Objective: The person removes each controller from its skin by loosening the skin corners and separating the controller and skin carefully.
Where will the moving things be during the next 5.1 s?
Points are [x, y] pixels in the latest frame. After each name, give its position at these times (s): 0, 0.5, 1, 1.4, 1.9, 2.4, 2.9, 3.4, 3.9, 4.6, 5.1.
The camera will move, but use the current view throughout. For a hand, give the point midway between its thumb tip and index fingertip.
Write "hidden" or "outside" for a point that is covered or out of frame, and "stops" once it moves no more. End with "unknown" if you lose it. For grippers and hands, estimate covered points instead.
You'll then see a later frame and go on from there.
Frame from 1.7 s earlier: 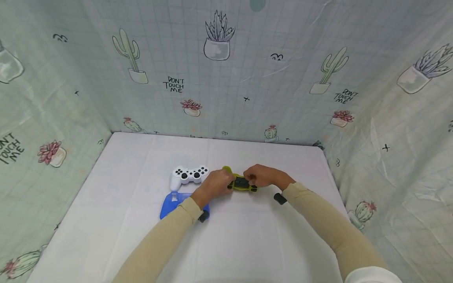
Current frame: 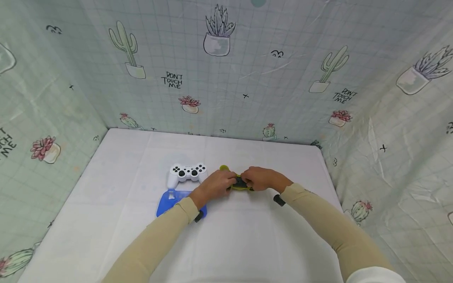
yellow silicone controller skin: [239, 180] [239, 181] [240, 181] [243, 182] [243, 181] [245, 180] [247, 180] [244, 180] [243, 179] [245, 179] [248, 179]
right hand: [248, 185] [247, 184] [249, 182] [254, 183] [256, 184] [258, 183] [257, 180] [252, 185] [250, 185] [256, 183] [265, 185]

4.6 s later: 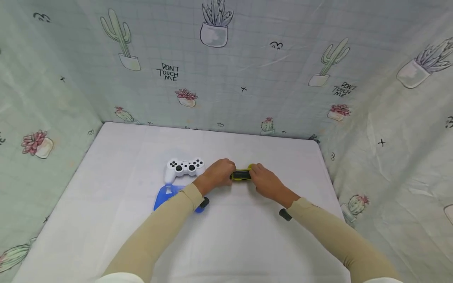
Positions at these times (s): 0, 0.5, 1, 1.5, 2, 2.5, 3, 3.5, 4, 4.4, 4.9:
right hand: [253, 178] [263, 181] [262, 180] [257, 180] [248, 175] [246, 178] stops

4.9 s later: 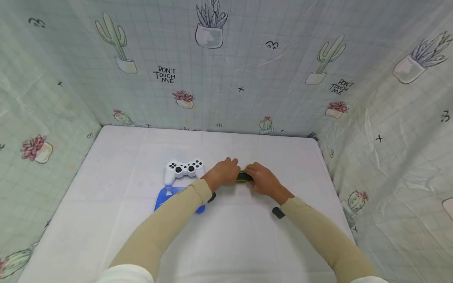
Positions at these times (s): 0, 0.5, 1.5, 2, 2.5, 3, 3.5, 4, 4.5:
yellow silicone controller skin: [243, 178] [241, 177] [237, 176] [234, 174] [234, 174] [239, 174] stops
left hand: [233, 175] [232, 179] [231, 171] [226, 168] [221, 171] [229, 175] stops

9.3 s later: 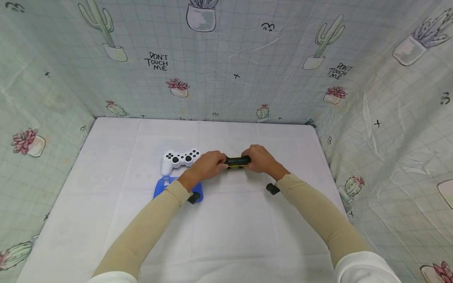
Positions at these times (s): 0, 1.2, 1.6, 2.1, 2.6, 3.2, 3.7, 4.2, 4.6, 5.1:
left hand: [224, 167] [223, 168] [223, 168] [221, 166] [221, 162] [218, 160] [216, 162] [218, 158] [228, 152] [227, 154]

